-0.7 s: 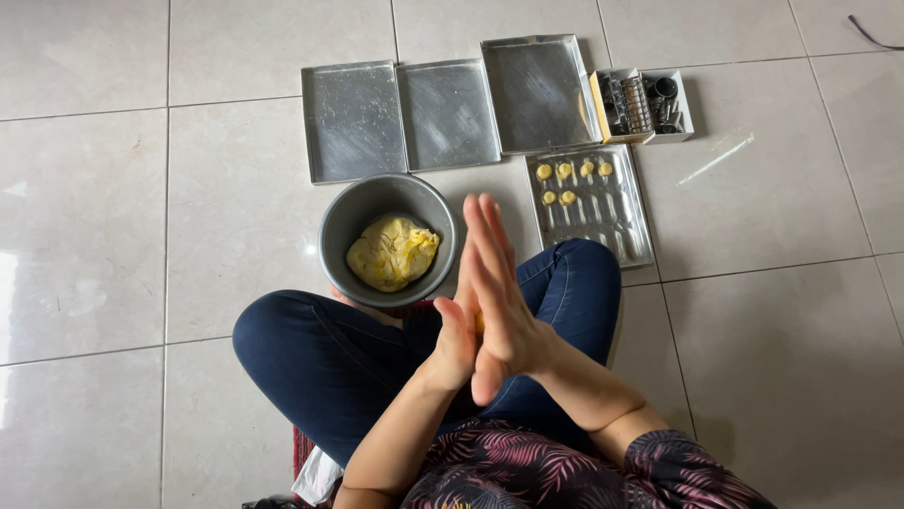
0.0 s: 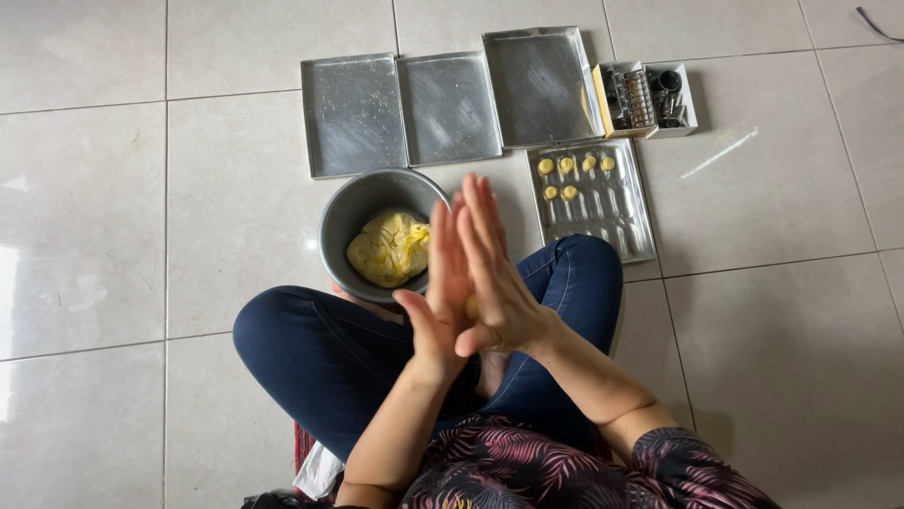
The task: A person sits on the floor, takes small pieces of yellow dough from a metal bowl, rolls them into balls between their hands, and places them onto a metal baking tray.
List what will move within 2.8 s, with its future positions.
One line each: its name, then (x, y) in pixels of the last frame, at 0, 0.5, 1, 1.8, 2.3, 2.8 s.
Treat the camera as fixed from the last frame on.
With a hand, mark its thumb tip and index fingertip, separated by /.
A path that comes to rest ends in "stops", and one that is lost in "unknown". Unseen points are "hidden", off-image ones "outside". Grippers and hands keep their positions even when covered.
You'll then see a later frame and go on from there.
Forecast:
small yellow dough ball: (473, 305) (487, 320) hidden hidden hidden (496, 295)
left hand: (391, 303)/(441, 198) (420, 301)/(472, 210) (395, 284)/(442, 189) (393, 286)/(445, 186) (389, 302)/(418, 186) (427, 288)/(461, 186)
right hand: (458, 375)/(460, 223) (485, 410)/(478, 244) (465, 427)/(428, 283) (440, 421)/(444, 280) (460, 381)/(451, 237) (483, 349)/(505, 196)

